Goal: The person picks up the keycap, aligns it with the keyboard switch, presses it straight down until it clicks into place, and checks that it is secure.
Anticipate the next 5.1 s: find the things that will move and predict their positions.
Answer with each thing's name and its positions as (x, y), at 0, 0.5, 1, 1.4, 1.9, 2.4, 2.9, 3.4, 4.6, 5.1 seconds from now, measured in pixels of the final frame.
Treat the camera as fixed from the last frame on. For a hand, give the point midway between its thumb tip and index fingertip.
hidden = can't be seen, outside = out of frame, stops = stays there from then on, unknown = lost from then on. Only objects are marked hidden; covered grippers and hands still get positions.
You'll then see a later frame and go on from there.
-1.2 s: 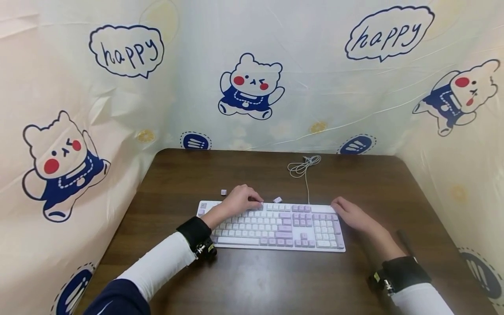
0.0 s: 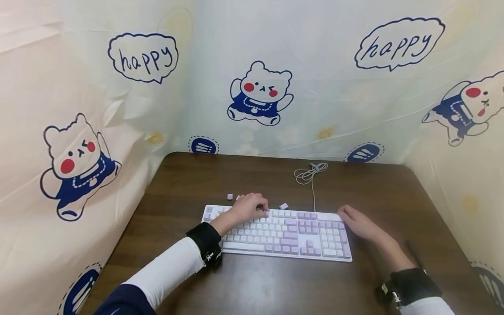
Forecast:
left hand: (261, 216) (261, 214) (252, 204) (227, 187) (221, 192) (238, 196) (228, 195) (236, 198) stops

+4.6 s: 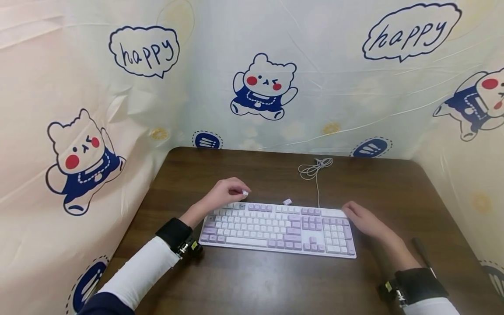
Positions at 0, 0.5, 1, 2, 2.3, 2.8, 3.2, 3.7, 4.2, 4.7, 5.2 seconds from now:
white keycap: (245, 193) (245, 197) (241, 194) (243, 205) stops
left hand: (240, 195) (240, 197) (236, 196) (237, 207) (237, 208) (237, 208) (237, 208) (236, 209) (236, 208) (217, 190) (221, 192)

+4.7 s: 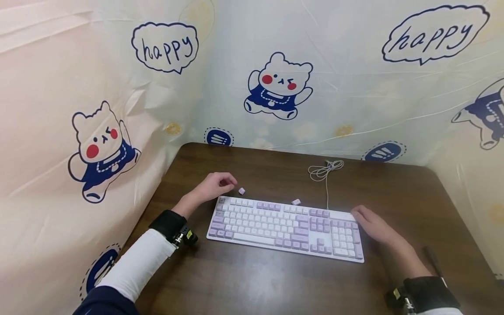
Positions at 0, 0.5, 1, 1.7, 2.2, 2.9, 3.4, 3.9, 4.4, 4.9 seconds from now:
purple keycap: (242, 191) (242, 191) (243, 190) (231, 193) (222, 195) (221, 199) stops
left hand: (228, 187) (231, 189) (237, 191) (224, 193) (215, 195) (215, 199) (216, 200) (215, 201) (216, 202) (220, 200)

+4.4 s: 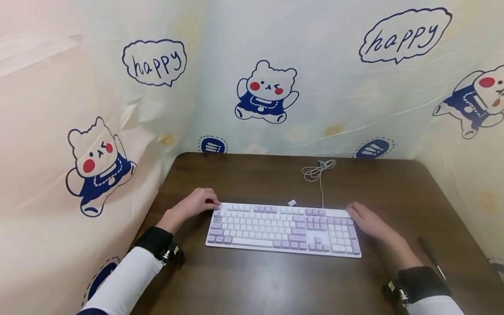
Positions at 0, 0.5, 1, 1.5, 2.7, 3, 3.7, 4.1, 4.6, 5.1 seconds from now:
purple keycap: (292, 203) (292, 203) (292, 203) (292, 203) (291, 201) (287, 200) (244, 199) (219, 205) (216, 213) (217, 214)
left hand: (212, 208) (216, 205) (261, 197) (282, 198) (288, 204) (284, 202) (238, 201) (214, 208) (208, 218) (211, 217)

